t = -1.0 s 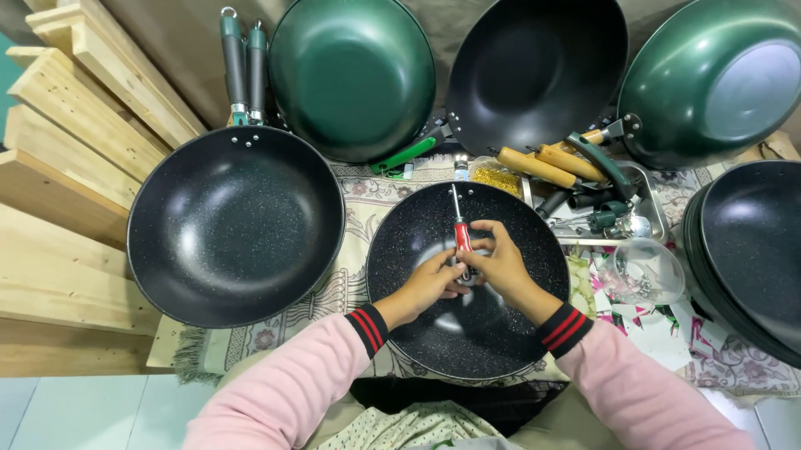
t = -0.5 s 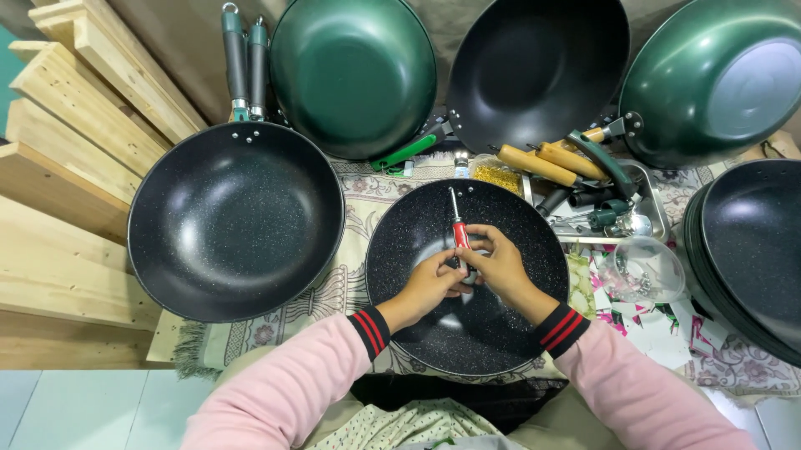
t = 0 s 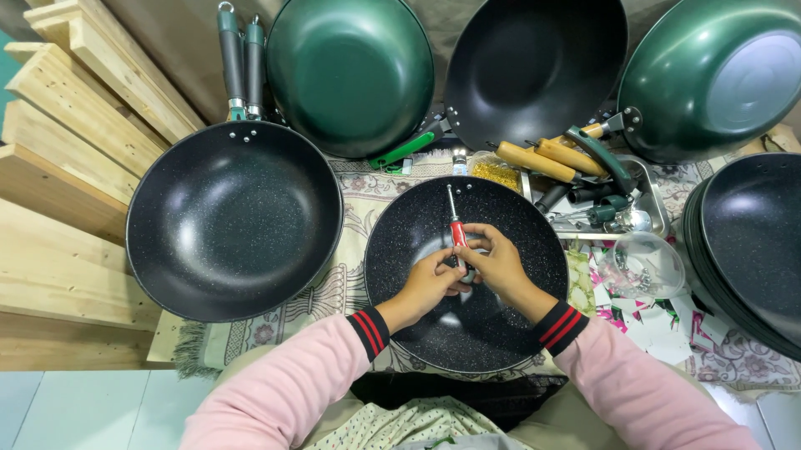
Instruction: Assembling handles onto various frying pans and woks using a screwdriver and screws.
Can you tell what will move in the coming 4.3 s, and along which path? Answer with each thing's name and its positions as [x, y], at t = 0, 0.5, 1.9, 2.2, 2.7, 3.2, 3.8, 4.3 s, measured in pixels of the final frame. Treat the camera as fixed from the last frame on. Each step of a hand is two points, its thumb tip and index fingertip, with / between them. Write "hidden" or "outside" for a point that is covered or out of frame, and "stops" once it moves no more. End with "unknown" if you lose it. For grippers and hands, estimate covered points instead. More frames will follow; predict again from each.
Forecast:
left hand: [464, 267]/[455, 249] [465, 269]/[455, 249] [469, 273]/[450, 238] stops
right hand: [454, 251]/[464, 230] [455, 250]/[465, 227] [441, 258]/[444, 250] [447, 255]/[450, 245] stops

